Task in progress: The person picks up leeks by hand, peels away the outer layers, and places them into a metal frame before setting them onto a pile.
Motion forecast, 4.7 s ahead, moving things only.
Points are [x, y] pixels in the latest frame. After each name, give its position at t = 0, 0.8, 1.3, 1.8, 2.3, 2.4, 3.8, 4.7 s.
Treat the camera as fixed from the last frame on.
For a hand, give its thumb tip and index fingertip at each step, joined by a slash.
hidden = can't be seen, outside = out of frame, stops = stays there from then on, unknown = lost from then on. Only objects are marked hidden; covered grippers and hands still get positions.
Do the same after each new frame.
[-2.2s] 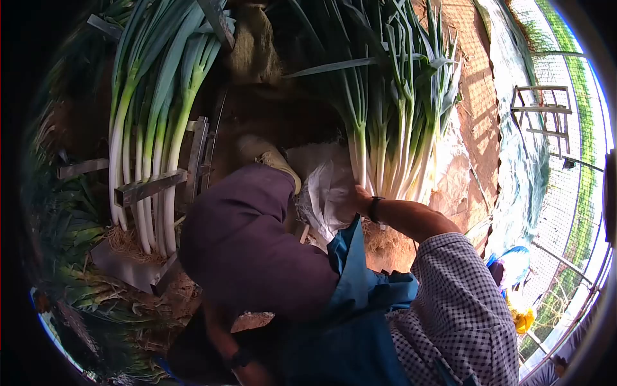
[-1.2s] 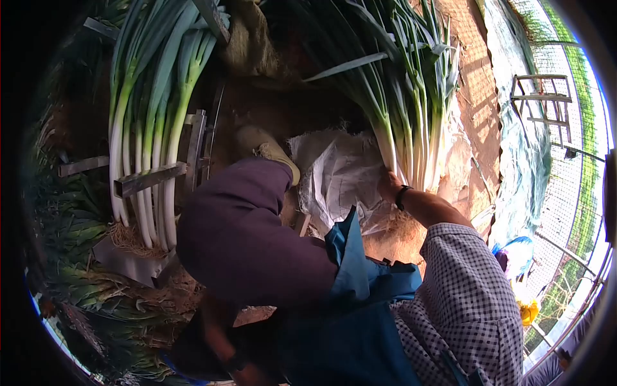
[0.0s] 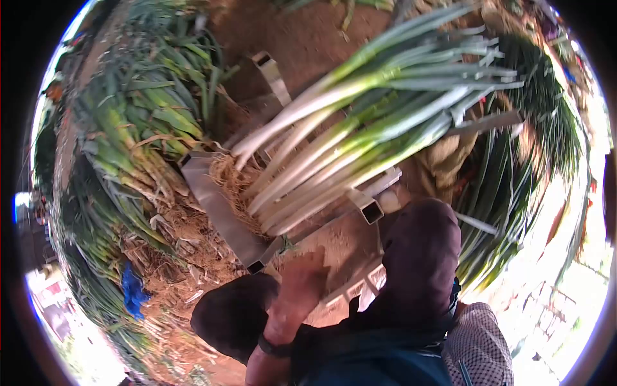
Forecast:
left hand: [327, 271]/[321, 257] [345, 335]/[337, 315] [339, 306]/[332, 287] [329, 280]/[320, 267] [348, 269]/[338, 252] [350, 269]/[342, 253] [355, 276]/[347, 265] [313, 227]/[308, 214]
right hand: [403, 275]/[401, 275] [522, 246]/[515, 240] [566, 180]/[563, 176] [463, 128]/[464, 117] [469, 125]/[467, 119] [474, 122]/[474, 117] [530, 92]/[530, 85] [415, 156]/[415, 152]

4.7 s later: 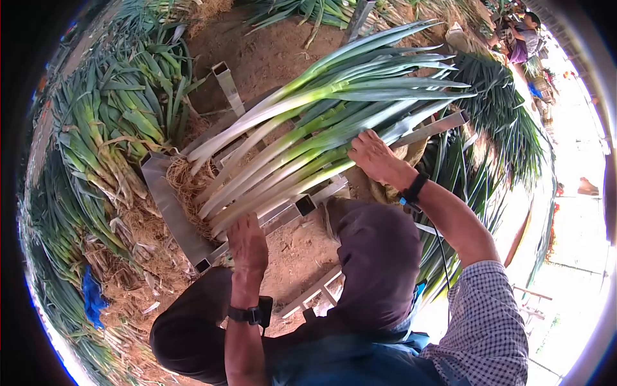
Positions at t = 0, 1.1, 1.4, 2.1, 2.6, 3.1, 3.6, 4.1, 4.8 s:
bunch of peeled leeks: [313, 150] [301, 138] [303, 143] [295, 142] [301, 140] [299, 134] [298, 138] [297, 141] [290, 146]
left hand: [259, 230]/[254, 216] [256, 225]/[255, 219] [256, 226]/[253, 218] [253, 225]/[250, 219] [253, 207]/[248, 206] [249, 204]/[244, 203] [251, 208]/[243, 197] [252, 210]/[242, 199] [252, 203]/[238, 192]
right hand: [360, 161]/[359, 158] [336, 135]/[325, 128] [338, 155]/[330, 151] [340, 156]/[340, 151] [334, 159]/[330, 150] [335, 136]/[327, 129] [333, 150]/[327, 144] [304, 151]/[304, 147] [297, 134]/[292, 126]

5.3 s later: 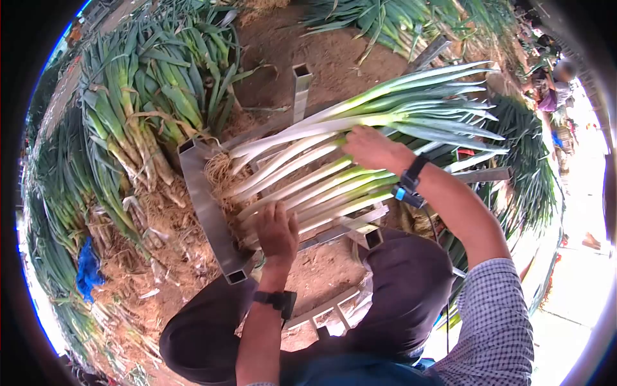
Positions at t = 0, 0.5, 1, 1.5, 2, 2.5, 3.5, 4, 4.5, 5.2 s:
leek with curved white stalk: hidden hidden hidden hidden [327, 134] [327, 134] [327, 134] [327, 134] [308, 145] [322, 134]
long leek with bushy roots: [371, 120] [371, 120] [371, 120] [358, 107] [358, 116] [358, 116] [362, 118] [362, 142] [382, 142] [382, 142]
bunch of peeled leeks: [349, 162] [345, 172] [355, 171] [354, 167] [350, 172] [354, 169] [361, 169] stops
left hand: [294, 216]/[282, 203] [292, 217]/[280, 202] [292, 208]/[282, 193] [293, 201]/[283, 189] [293, 202]/[283, 190] [291, 202]/[283, 190] [294, 190]/[285, 177] [294, 192]/[284, 177] [293, 193]/[282, 180] [289, 193]/[276, 174]
right hand: [358, 158]/[357, 153] [364, 160]/[357, 157] [362, 166]/[363, 166] [372, 134]/[365, 125] [363, 144]/[353, 137] [359, 152]/[361, 148] [358, 125]/[359, 116] [357, 140]/[361, 140] [311, 146]/[308, 145] [311, 147]/[307, 136]

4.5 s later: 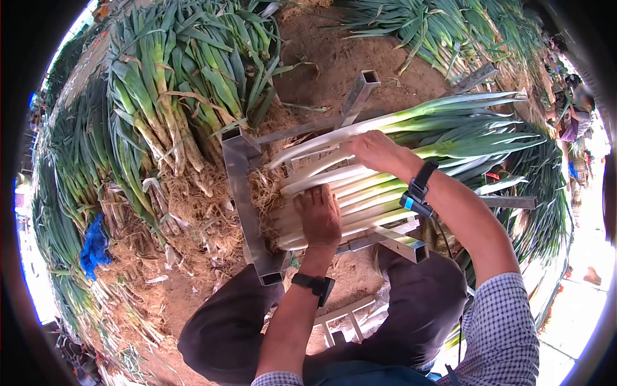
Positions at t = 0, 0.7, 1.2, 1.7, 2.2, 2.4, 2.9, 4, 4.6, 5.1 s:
leek with curved white stalk: [355, 151] [373, 143] [440, 78] hidden hidden [551, 364] [471, 345] hidden hidden hidden
long leek with bushy roots: [395, 162] [395, 162] [395, 162] [395, 162] [395, 162] [395, 162] [395, 162] [395, 162] [401, 151] [410, 118]
left hand: [334, 198]/[325, 183] [330, 197]/[320, 176] [330, 197]/[318, 176] [323, 192]/[313, 173] [312, 178]/[304, 161] [306, 179]/[298, 160] [303, 183]/[295, 164] [330, 199]/[318, 177] [333, 201]/[320, 180] [334, 202]/[324, 183]
right hand: [358, 152]/[355, 151] [361, 154]/[359, 142] [419, 82]/[409, 58] unknown

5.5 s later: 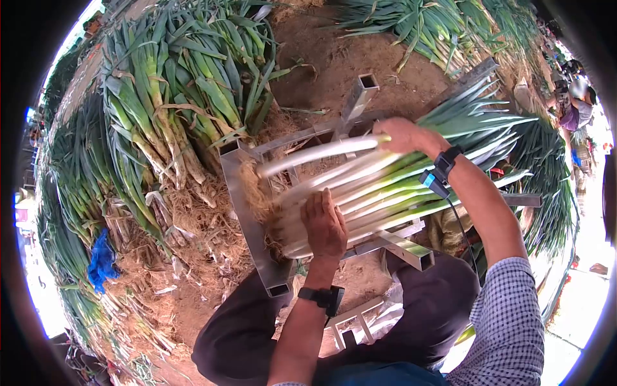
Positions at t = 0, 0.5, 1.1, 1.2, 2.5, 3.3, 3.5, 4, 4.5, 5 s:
long leek with bushy roots: [388, 141] [388, 130] [388, 130] [388, 130] [388, 130] [388, 130] [399, 136] [395, 118] [395, 127] [396, 126]
bunch of peeled leeks: [395, 188] [395, 188] [395, 188] [395, 188] [391, 189] [398, 186] [401, 175] stops
left hand: [339, 208]/[328, 189] [339, 209]/[328, 190] [337, 208]/[327, 192] [340, 208]/[331, 192] [313, 202]/[296, 190] [349, 167]/[341, 155] [346, 169]/[341, 166] [346, 172]/[344, 164] stops
right hand: [382, 149]/[375, 136] [397, 154]/[397, 152] [383, 164]/[380, 155] [386, 163]/[383, 155] [388, 164]/[382, 156] [390, 168]/[385, 160] [407, 135]/[405, 123] [407, 123]/[397, 114] [403, 129]/[397, 124] [408, 132]/[406, 131]

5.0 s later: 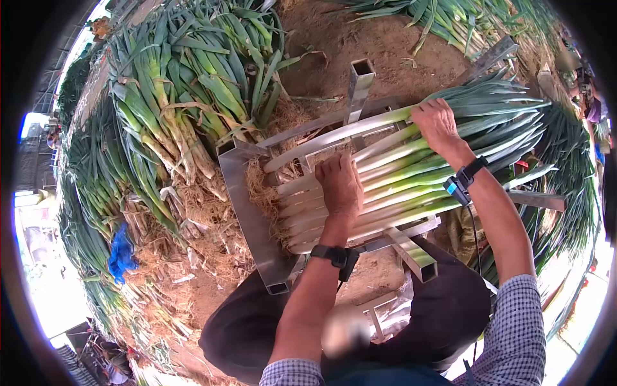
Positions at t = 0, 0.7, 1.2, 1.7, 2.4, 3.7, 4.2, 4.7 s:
leek with curved white stalk: hidden hidden hidden [491, 341] [491, 341] [544, 356] [545, 337] [514, 367]
long leek with bushy roots: [410, 113] [421, 104] hidden [507, 344] [455, 296] [457, 302] stops
left hand: [355, 163]/[351, 154] [351, 165]/[347, 156] [351, 164]/[349, 155] [343, 158]/[342, 148] [329, 150]/[326, 141] [330, 156]/[329, 140] [336, 156]/[334, 143] [340, 178]/[341, 158]
right hand: [421, 120]/[419, 119] [440, 111]/[436, 100] unknown

